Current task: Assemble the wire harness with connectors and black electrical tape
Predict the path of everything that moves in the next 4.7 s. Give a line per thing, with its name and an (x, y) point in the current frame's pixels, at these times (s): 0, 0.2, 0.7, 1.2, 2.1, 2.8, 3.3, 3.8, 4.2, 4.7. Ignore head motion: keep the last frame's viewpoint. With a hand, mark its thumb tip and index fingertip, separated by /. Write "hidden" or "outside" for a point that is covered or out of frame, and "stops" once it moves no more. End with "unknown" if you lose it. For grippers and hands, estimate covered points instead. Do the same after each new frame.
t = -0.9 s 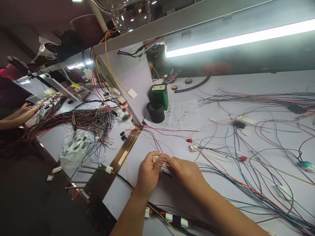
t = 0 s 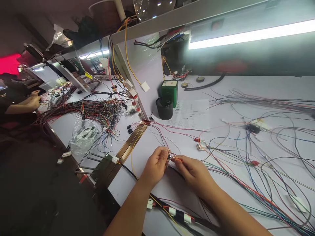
left hand: (166, 151)/(170, 154) (165, 152)/(171, 157) (170, 156)/(173, 163) (163, 148)/(169, 146) (167, 150)/(171, 153) (166, 150)/(171, 153) (166, 151)/(169, 155) (169, 153)/(169, 159) (161, 148)/(168, 154) (162, 147)/(169, 154)

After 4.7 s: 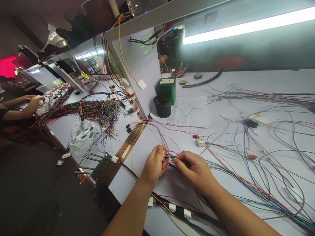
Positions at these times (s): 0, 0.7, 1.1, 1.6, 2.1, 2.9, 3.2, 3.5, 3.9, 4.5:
left hand: (161, 145)/(168, 152) (160, 144)/(167, 151) (160, 144)/(167, 151) (166, 151)/(171, 154) (169, 151)/(170, 158) (162, 146)/(170, 151) (163, 146)/(169, 152) (163, 147)/(170, 153) (164, 147)/(170, 153) (166, 148)/(171, 154)
right hand: (176, 161)/(175, 165) (178, 157)/(178, 162) (181, 158)/(176, 160) (184, 155)/(176, 144) (178, 158)/(174, 152) (178, 160)/(178, 162) (177, 162)/(177, 163) (177, 161)/(177, 163) (175, 159)/(174, 161) (175, 160)/(172, 161)

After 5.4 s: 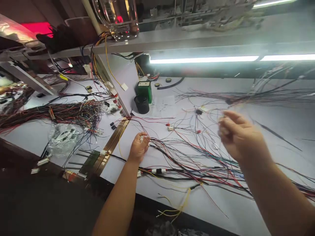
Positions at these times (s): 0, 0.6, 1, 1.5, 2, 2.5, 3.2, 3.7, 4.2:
multicolored wire harness with white connectors: (190, 164) (199, 170) (235, 186) (223, 181) (215, 170) (223, 171) (213, 173) (224, 174) (213, 164)
left hand: (150, 137)/(146, 135) (147, 132)/(145, 134) (173, 159)/(167, 148) (160, 186)/(159, 180) (150, 174)/(147, 173) (155, 173)/(154, 171) (166, 147)/(168, 150) (179, 149)/(178, 162) (170, 141)/(167, 139)

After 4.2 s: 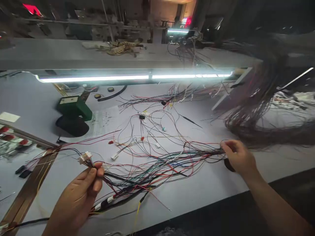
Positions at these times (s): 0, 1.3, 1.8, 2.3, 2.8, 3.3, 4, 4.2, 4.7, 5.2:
multicolored wire harness with white connectors: (148, 172) (135, 203) (122, 203) (131, 206) (131, 203) (127, 212) (122, 212) (123, 216) (135, 194) (123, 220)
roll of black electrical tape: (230, 165) hidden (134, 199) (123, 161) (120, 162) (104, 170) (79, 211) (80, 218) outside (93, 217)
left hand: (99, 172)/(101, 168) (98, 181)/(108, 176) (99, 181)/(109, 170) (108, 179)/(117, 168) (102, 186)/(109, 168) (94, 193)/(90, 173) (50, 234)/(60, 214) (50, 231)/(63, 218) outside/(51, 225) outside/(50, 235)

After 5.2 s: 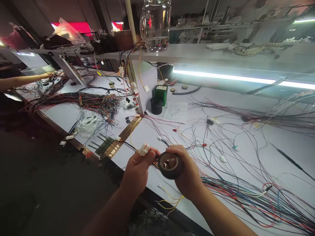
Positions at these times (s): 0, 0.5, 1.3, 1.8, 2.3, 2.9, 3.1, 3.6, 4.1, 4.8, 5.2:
multicolored wire harness with white connectors: (207, 182) (213, 181) (219, 186) (221, 184) (216, 183) (220, 183) (224, 184) (228, 185) (228, 186) (231, 188) (207, 182)
roll of black electrical tape: (170, 165) (166, 171) (183, 166) (182, 154) (177, 170) (179, 175) (195, 161) (186, 162) (193, 169) (187, 176) (187, 180)
left hand: (152, 153)/(156, 154) (156, 149)/(159, 147) (154, 143)/(157, 145) (169, 153)/(175, 151) (168, 149)/(172, 147) (170, 149)/(173, 149) (163, 144)/(169, 147) (185, 158)/(191, 158) (179, 149)/(182, 150) (186, 147)/(188, 150) (163, 137)/(164, 134)
right hand: (172, 159)/(167, 150) (173, 169)/(163, 162) (181, 161)/(177, 155) (178, 153)/(177, 151) (179, 166)/(175, 161) (183, 174)/(176, 168) (191, 160)/(187, 154) (188, 164)/(186, 155) (196, 167)/(194, 161) (194, 174)/(187, 171) (188, 181)/(185, 173)

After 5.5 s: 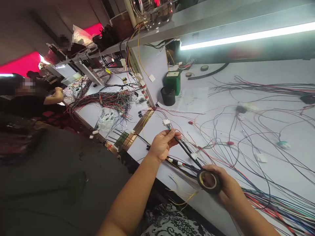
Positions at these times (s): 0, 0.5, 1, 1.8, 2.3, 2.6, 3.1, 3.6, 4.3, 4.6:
multicolored wire harness with white connectors: (224, 185) (224, 181) (247, 193) (247, 193) (239, 191) (241, 193) (250, 195) (263, 199) (261, 195) (259, 195)
roll of black electrical tape: (209, 181) (209, 180) (207, 181) (203, 166) (201, 158) (201, 160) (214, 174) (214, 175) (214, 164) (210, 166)
left hand: (174, 132)/(175, 131) (174, 131)/(175, 131) (203, 161)/(202, 164) (199, 160)/(201, 160) (189, 158)/(189, 163) (189, 160)/(188, 162) (211, 171)/(215, 170) (209, 159)/(210, 158) (208, 167)/(202, 164) (208, 169)/(202, 166)
right hand: (207, 178)/(203, 170) (206, 177)/(203, 169) (208, 179)/(207, 173) (215, 178)/(209, 167) (213, 178)/(205, 166) (213, 180)/(205, 170) (215, 168)/(212, 162) (218, 176)/(217, 166) (213, 174)/(210, 168) (208, 168)/(212, 173)

